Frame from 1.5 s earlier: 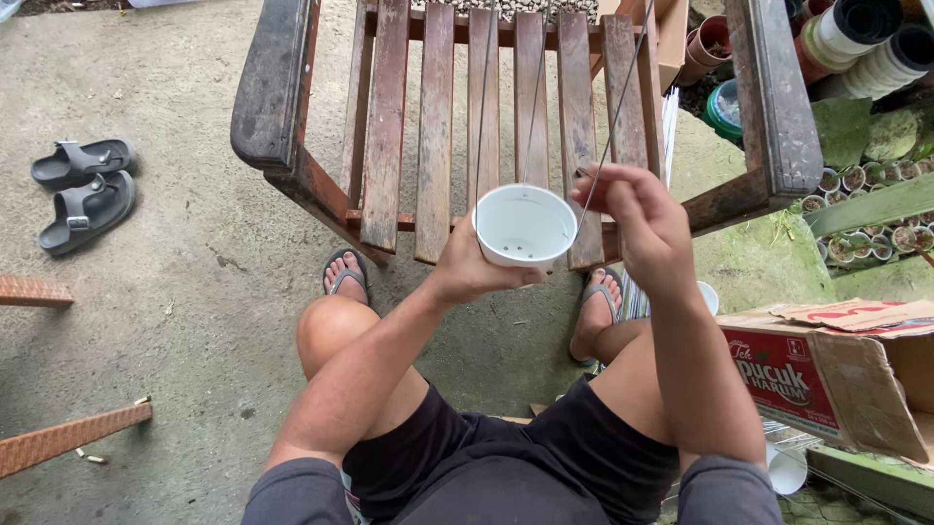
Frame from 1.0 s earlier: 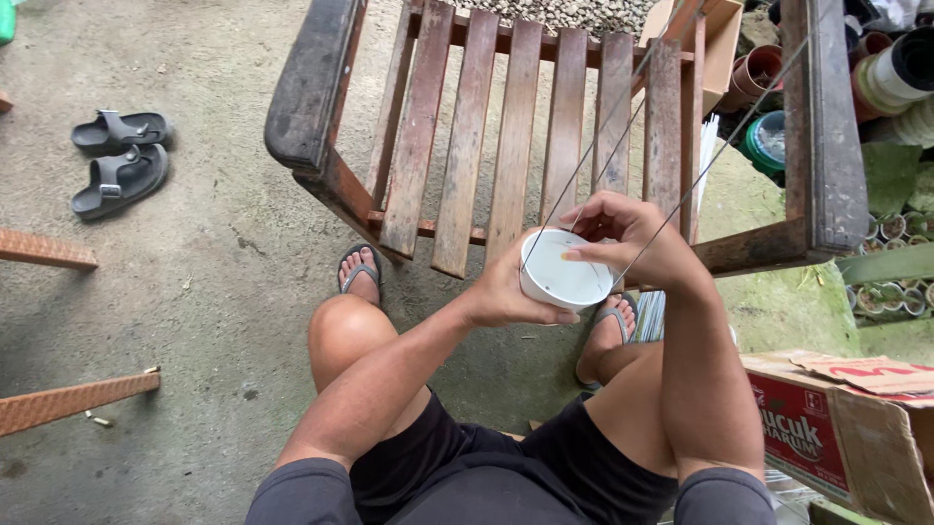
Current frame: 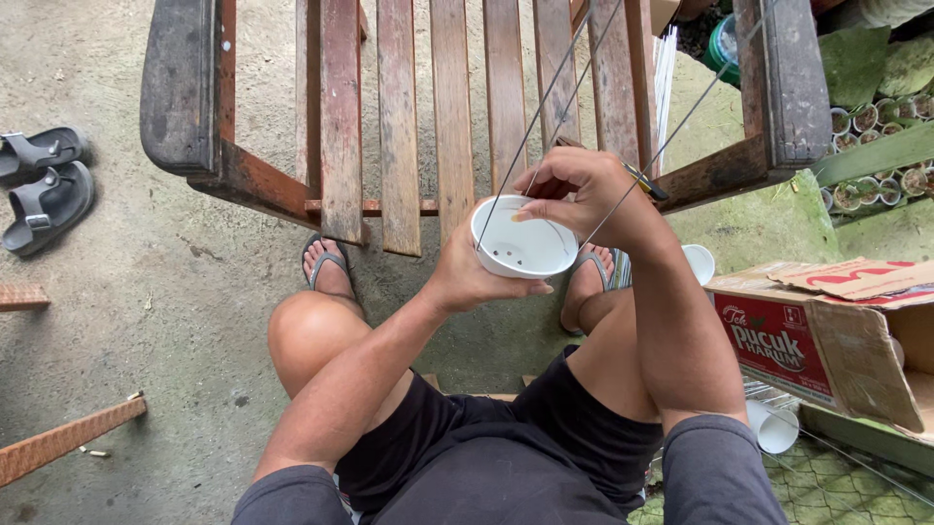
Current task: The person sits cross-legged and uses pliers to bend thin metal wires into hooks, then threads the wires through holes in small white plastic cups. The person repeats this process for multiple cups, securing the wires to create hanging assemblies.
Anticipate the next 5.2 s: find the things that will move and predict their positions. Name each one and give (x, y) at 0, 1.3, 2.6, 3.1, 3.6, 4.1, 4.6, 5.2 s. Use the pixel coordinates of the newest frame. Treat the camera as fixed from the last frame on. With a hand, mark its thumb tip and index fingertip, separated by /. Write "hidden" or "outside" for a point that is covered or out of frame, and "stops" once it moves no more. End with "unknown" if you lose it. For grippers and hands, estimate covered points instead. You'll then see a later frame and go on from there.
white plastic cup with wires: (524, 239) (493, 238) (483, 250) (486, 261) (482, 252) (476, 245) (467, 243) (463, 243)
pliers with yellow-black handles: (644, 182) (591, 182) (600, 138) (552, 159) (553, 160) (554, 162) (579, 180) (554, 191)
left hand: (539, 290)/(523, 205) (509, 289)/(502, 216) (486, 303)/(488, 215) (483, 311)/(496, 222) (480, 304)/(492, 214) (480, 298)/(489, 214) (481, 300)/(480, 216) (477, 301)/(475, 213)
right hand: (523, 212)/(525, 190) (569, 138)/(563, 122) (568, 159)/(569, 152) (524, 222)/(522, 182) (527, 224)/(520, 184) (533, 188)/(544, 164) (603, 209)/(596, 188) (607, 207)/(592, 189)

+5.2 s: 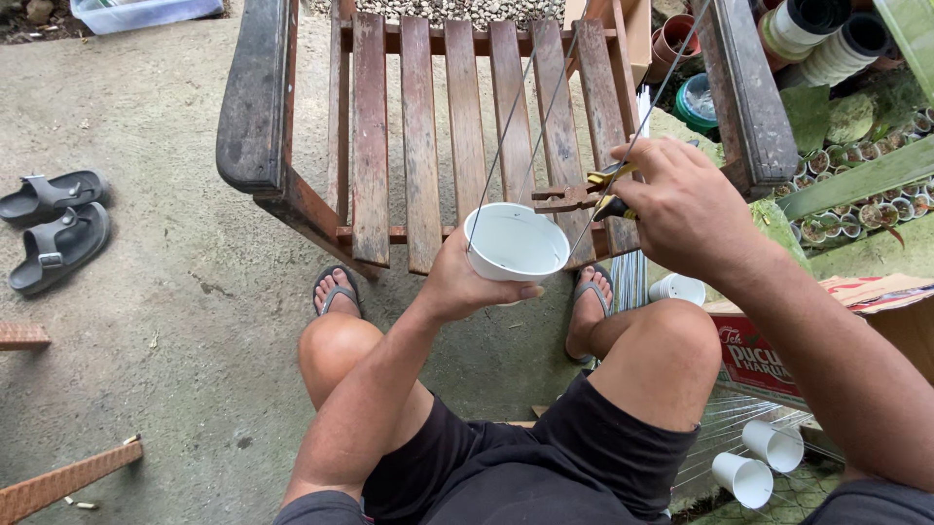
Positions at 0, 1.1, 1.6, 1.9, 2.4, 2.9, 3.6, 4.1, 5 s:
white plastic cup with wires: (515, 245) (522, 249) (521, 250) (516, 251) (517, 255) (517, 255) (518, 262) stops
pliers with yellow-black handles: (595, 197) (578, 205) (579, 207) (576, 208) (578, 211) (579, 216) stops
left hand: (532, 295)/(523, 221) (538, 300)/(525, 219) (534, 301)/(526, 219) (529, 301)/(522, 223) (527, 303)/(522, 226) (526, 306)/(521, 227) (523, 312)/(524, 232) stops
right hand: (642, 209)/(627, 195) (619, 215)/(615, 195) (622, 220)/(608, 194) (619, 222)/(604, 196) (619, 221)/(605, 200) (615, 232)/(613, 215) (611, 233)/(614, 215) (610, 244)/(622, 233) (619, 231)/(616, 222)

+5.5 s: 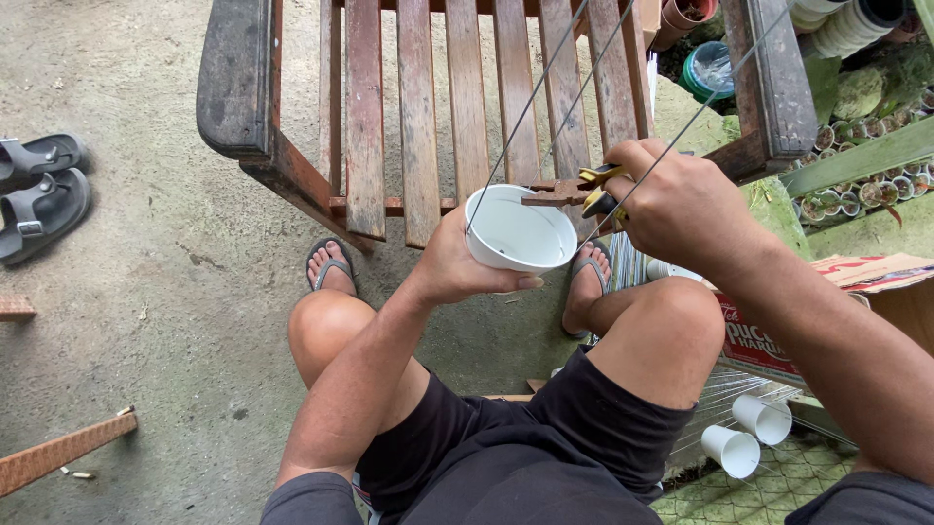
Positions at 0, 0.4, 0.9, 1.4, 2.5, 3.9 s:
right hand: (629, 204)/(621, 190) (615, 210)/(614, 181) (623, 196)/(626, 182) (626, 207)/(633, 196) (625, 219)/(640, 205) (630, 187)/(633, 183)

